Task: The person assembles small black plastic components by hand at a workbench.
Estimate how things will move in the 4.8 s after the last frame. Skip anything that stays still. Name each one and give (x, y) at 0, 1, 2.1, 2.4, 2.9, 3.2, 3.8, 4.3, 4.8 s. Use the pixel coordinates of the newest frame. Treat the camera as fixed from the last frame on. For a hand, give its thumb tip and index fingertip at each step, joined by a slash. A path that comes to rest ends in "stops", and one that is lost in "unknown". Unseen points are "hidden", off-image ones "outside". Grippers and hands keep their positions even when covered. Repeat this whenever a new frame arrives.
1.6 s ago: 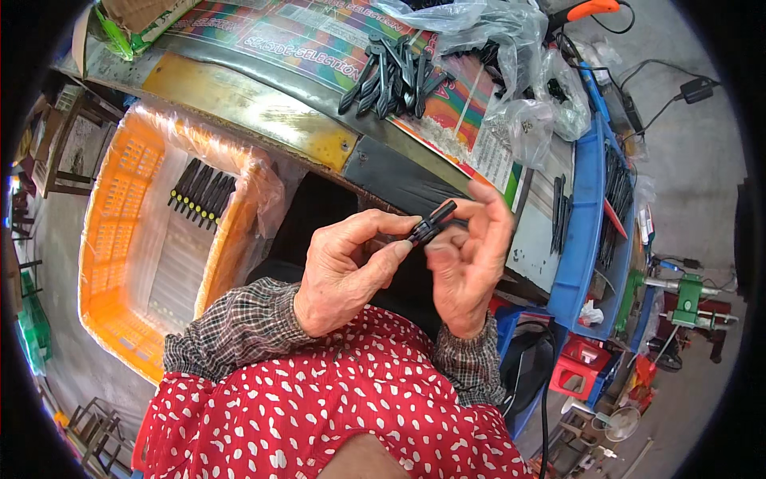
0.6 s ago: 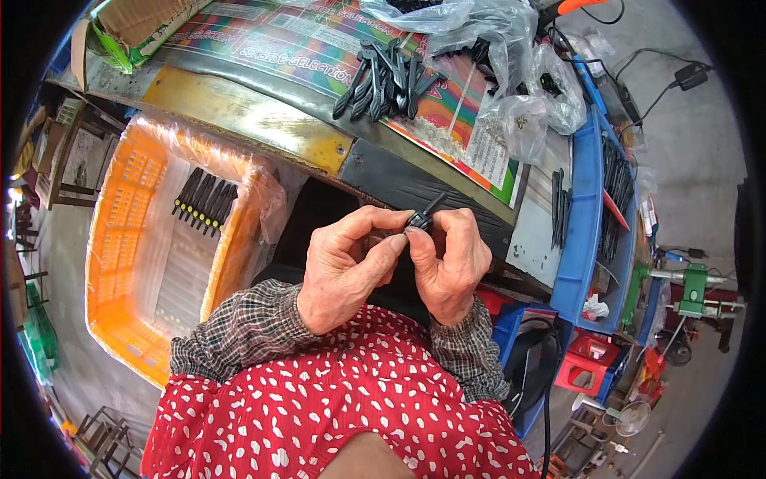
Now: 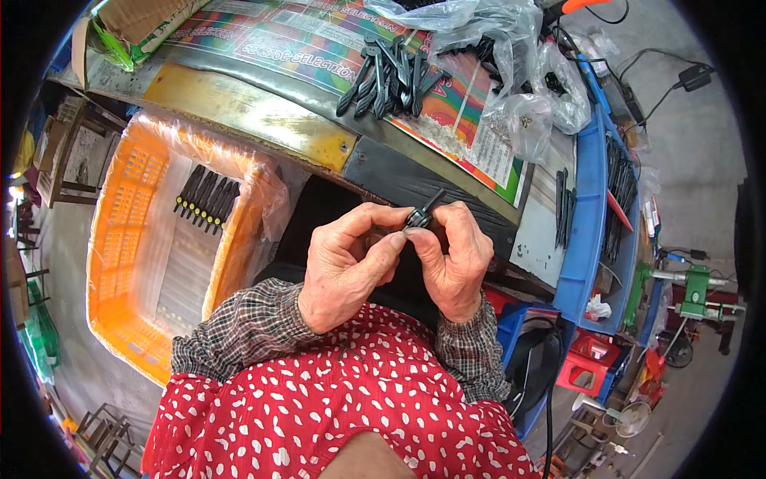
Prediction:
assembled black plastic compass with yellow dot: (418, 218) (416, 219) (420, 251) (377, 238) (296, 214) (206, 198) (184, 186) (191, 177) (173, 176)
left hand: (399, 240)/(410, 220) (398, 242)/(407, 224) (400, 262)/(413, 247) (350, 254)/(344, 225) (295, 236)/(308, 237) (216, 217)/(222, 213) (176, 203)/(174, 201) (185, 194)/(180, 191) (168, 168)/(165, 158)
right hand: (402, 232)/(432, 217) (403, 230)/(431, 219) (440, 223)/(440, 213) (410, 227)/(416, 222) (315, 256)/(312, 242) (308, 249)/(306, 229) (319, 242)/(318, 225) (320, 239)/(318, 223) (348, 232)/(350, 217)

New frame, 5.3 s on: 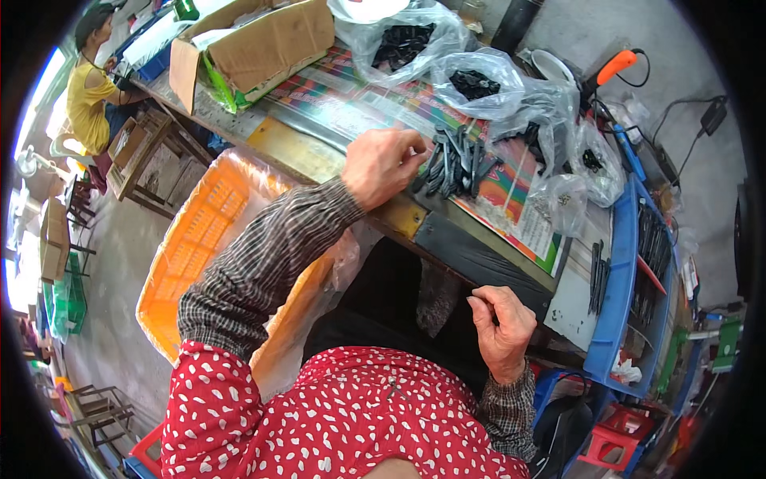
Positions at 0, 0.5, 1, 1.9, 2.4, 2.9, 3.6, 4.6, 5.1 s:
thick black plastic compass leg: hidden hidden (440, 127) (449, 141) (441, 83) (470, 79) (456, 73) (463, 84) (483, 225)
thin black plastic compass leg: hidden hidden (603, 259) (588, 254) (613, 249) (587, 253) (568, 265) (555, 271) (512, 286)
left hand: (421, 158)/(416, 150) (458, 137)/(429, 131) (445, 122)/(429, 128) (449, 133)/(456, 137) (448, 93)/(439, 94) (470, 87)/(465, 79) (463, 85)/(459, 75) (477, 103)/(476, 99) (499, 248)/(497, 243)
right hand: (472, 299)/(483, 294) (498, 298)/(508, 294) (592, 274)/(599, 278) (590, 270)/(596, 275) (601, 263)/(605, 252) (577, 249)/(573, 252) (556, 261)/(555, 262) (534, 276)/(538, 268) (493, 298)/(501, 282)

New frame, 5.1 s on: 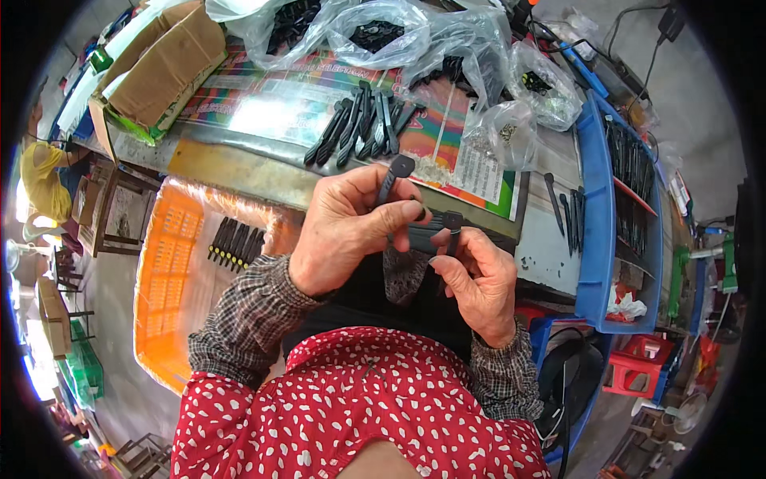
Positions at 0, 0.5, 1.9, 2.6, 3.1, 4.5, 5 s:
thick black plastic compass leg: (389, 184) (388, 216) (378, 225) (375, 224) (373, 228) (400, 267) (402, 266)
thin black plastic compass leg: (451, 244) (427, 259) (416, 274) (406, 277) (405, 295) (399, 303) (393, 299)
left hand: (414, 207)/(414, 201) (416, 235)/(416, 229) (406, 241)/(407, 231) (402, 238)/(403, 226) (395, 243)/(397, 234) (398, 275)/(403, 272) (398, 274)/(402, 272)
right hand: (432, 262)/(440, 241) (410, 282)/(420, 258) (400, 287)/(407, 269) (399, 276)/(398, 271) (398, 282)/(394, 279) (398, 287)/(406, 246) (396, 286)/(402, 242)

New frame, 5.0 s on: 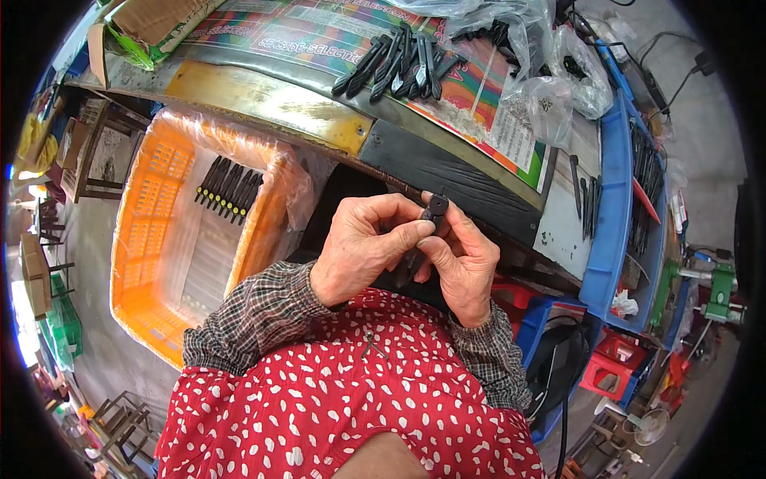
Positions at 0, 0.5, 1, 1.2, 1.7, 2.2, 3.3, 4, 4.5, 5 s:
thick black plastic compass leg: (429, 220) (428, 217) (427, 232) (427, 239) (424, 239) (424, 217) (283, 115) (282, 126) (335, 164) hidden
black plastic disc head with stem: hidden hidden hidden hidden hidden hidden hidden outside (383, 102) (449, 196)
left hand: (424, 229)/(426, 227) (424, 225)/(428, 225) (423, 244)/(420, 239) (424, 253)/(421, 246) (420, 251)/(414, 244) (426, 227)/(426, 223) (278, 122)/(288, 121) (278, 134)/(288, 132) (326, 175)/(339, 177) unknown
right hand: (419, 242)/(429, 194) (420, 236)/(425, 192) (443, 226)/(435, 210) (444, 223)/(434, 220) (440, 225)/(434, 222) (441, 207)/(436, 204) outside outside (388, 92)/(379, 83) (465, 186)/(449, 171)

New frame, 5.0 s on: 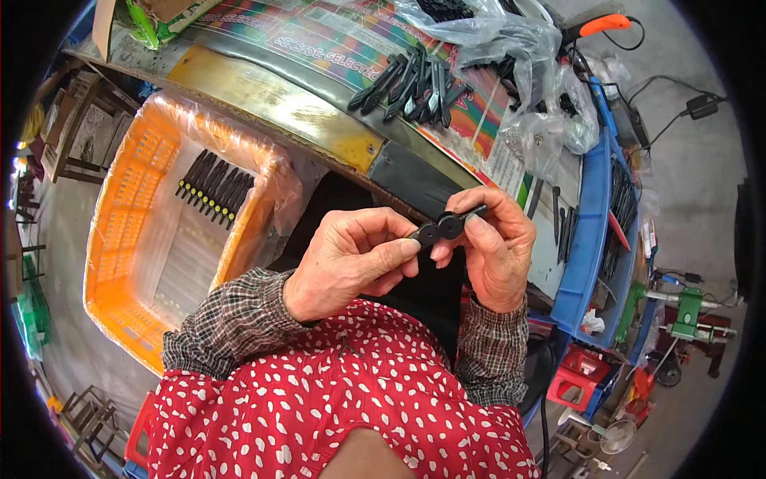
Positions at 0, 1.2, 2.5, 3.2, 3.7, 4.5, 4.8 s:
thick black plastic compass leg: hidden (409, 268) (414, 273) (414, 278) (438, 265) (434, 214) (440, 214)
black plastic disc head with stem: (457, 223) (442, 262) (439, 267) (429, 273) (455, 261) (451, 208) (458, 209)
right hand: (474, 216)/(459, 199) (450, 261)/(443, 251) (450, 266)/(441, 255) (436, 260)/(429, 260) (465, 251)/(459, 244) (539, 141)/(541, 138) (537, 140)/(539, 139)

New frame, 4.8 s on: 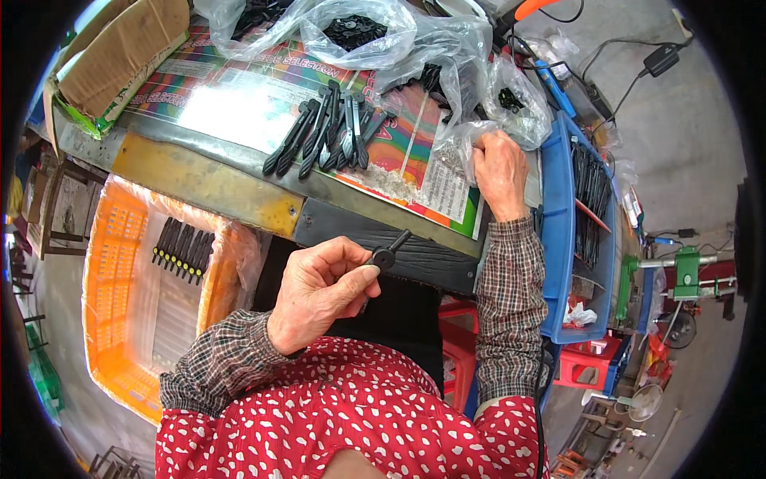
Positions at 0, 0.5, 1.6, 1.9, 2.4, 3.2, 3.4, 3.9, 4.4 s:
thick black plastic compass leg: (370, 262) (366, 267) (367, 272) (376, 280) (374, 285) (373, 285) (372, 283) (371, 290) (380, 277)
black plastic disc head with stem: (388, 253) (383, 257) (383, 261) (392, 269) (391, 272) (392, 268) (390, 265) (391, 273) (401, 262)
tiny metal screw: hidden hidden (422, 272) (400, 284) (394, 282) (390, 272) hidden hidden hidden
left hand: (371, 270)/(372, 270) (369, 274)/(369, 273) (370, 279)/(370, 279) (378, 289)/(379, 285) (379, 295)/(378, 286) (378, 294)/(377, 287) (377, 293)/(377, 290) (377, 299)/(377, 293) (370, 290)/(376, 262)
right hand: (481, 149)/(483, 147) (485, 144)/(492, 143) (432, 271)/(436, 254) (403, 289)/(406, 279) (393, 291)/(407, 282) (393, 275)/(401, 254) (383, 274)/(384, 266) (386, 278)/(386, 268) (394, 264)/(397, 262)

